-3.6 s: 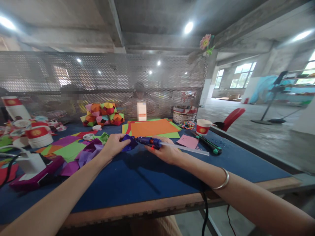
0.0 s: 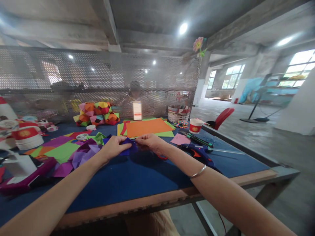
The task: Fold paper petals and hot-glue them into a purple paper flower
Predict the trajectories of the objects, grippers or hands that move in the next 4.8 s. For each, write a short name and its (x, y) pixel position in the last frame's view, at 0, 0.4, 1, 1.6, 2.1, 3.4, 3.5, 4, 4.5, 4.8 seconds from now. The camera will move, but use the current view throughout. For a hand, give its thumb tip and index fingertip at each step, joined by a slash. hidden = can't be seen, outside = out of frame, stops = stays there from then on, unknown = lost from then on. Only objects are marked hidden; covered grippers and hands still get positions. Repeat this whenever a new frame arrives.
right hand: (134, 140)/(137, 144) (132, 144)/(138, 146) (131, 145)/(137, 149) (135, 147)/(134, 148) stops

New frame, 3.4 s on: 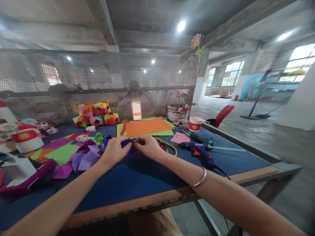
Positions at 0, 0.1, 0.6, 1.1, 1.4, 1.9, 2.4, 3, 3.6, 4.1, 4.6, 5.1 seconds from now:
left hand: (131, 143)/(130, 148) (131, 143)/(131, 148) (129, 141)/(129, 144) (130, 141)/(130, 145) (130, 142)/(130, 147) (128, 140)/(128, 144) (129, 140)/(130, 142) (128, 139)/(130, 140) (129, 141)/(128, 136) (131, 141)/(128, 146) (132, 141)/(129, 145) (135, 142)/(134, 143)

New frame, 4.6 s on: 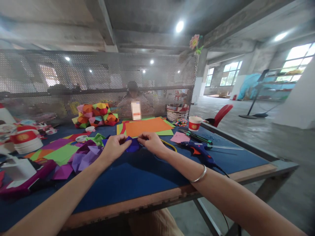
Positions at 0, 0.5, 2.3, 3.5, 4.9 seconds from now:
left hand: (132, 141)/(130, 145) (135, 142)/(134, 143) (132, 141)/(134, 148) (130, 133)/(125, 142) (137, 144)/(135, 146)

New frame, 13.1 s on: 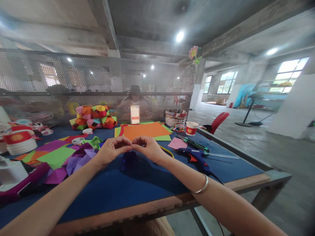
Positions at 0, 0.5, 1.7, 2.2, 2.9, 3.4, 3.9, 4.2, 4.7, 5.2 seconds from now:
dark purple paper flower: (129, 160) (129, 160) (129, 160) (129, 160) (127, 152) (123, 150) (123, 149) (122, 149) (117, 146) (117, 146)
blue hot glue gun: (194, 156) (194, 156) (194, 156) (194, 156) (194, 156) (194, 156) (194, 156) (196, 145) (143, 125) hidden
left hand: (133, 149)/(131, 147) (134, 150)/(131, 148) (132, 148)/(131, 146) (129, 146)/(132, 141) (133, 149)/(129, 151) (130, 147)/(129, 148) (130, 147)/(128, 148) (128, 146)/(128, 148) (127, 143)/(124, 144) (126, 144)/(123, 145)
right hand: (130, 146)/(132, 146) (130, 148)/(132, 147) (132, 143)/(134, 145) (138, 139)/(135, 145) (141, 142)/(138, 146) (163, 149)/(158, 151) (196, 162)/(202, 165) (195, 155)/(198, 158) (138, 136)/(144, 135) unknown

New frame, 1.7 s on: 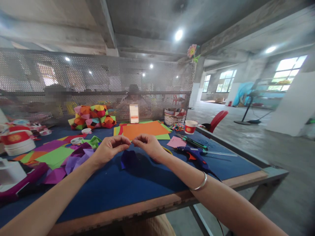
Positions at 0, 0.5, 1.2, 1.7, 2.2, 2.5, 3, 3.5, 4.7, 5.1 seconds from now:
dark purple paper flower: (128, 159) (128, 159) (126, 151) (122, 149) (122, 148) (121, 148) (116, 145) stops
blue hot glue gun: (193, 155) (193, 155) (193, 155) (193, 155) (193, 154) (194, 143) (141, 124) hidden (137, 143) (137, 143)
left hand: (131, 147)/(130, 145) (128, 146)/(130, 140) (132, 148)/(128, 150) (129, 146)/(128, 147) (128, 146)/(127, 147) (127, 146)/(127, 148) (125, 142)/(123, 143) (124, 143)/(122, 144) (124, 144)/(122, 146) (122, 144)/(121, 145)
right hand: (131, 142)/(133, 144) (137, 138)/(134, 144) (140, 141)/(137, 145) (162, 148)/(157, 150) (195, 160)/(201, 163) (193, 154)/(197, 156) (137, 135)/(143, 134) unknown

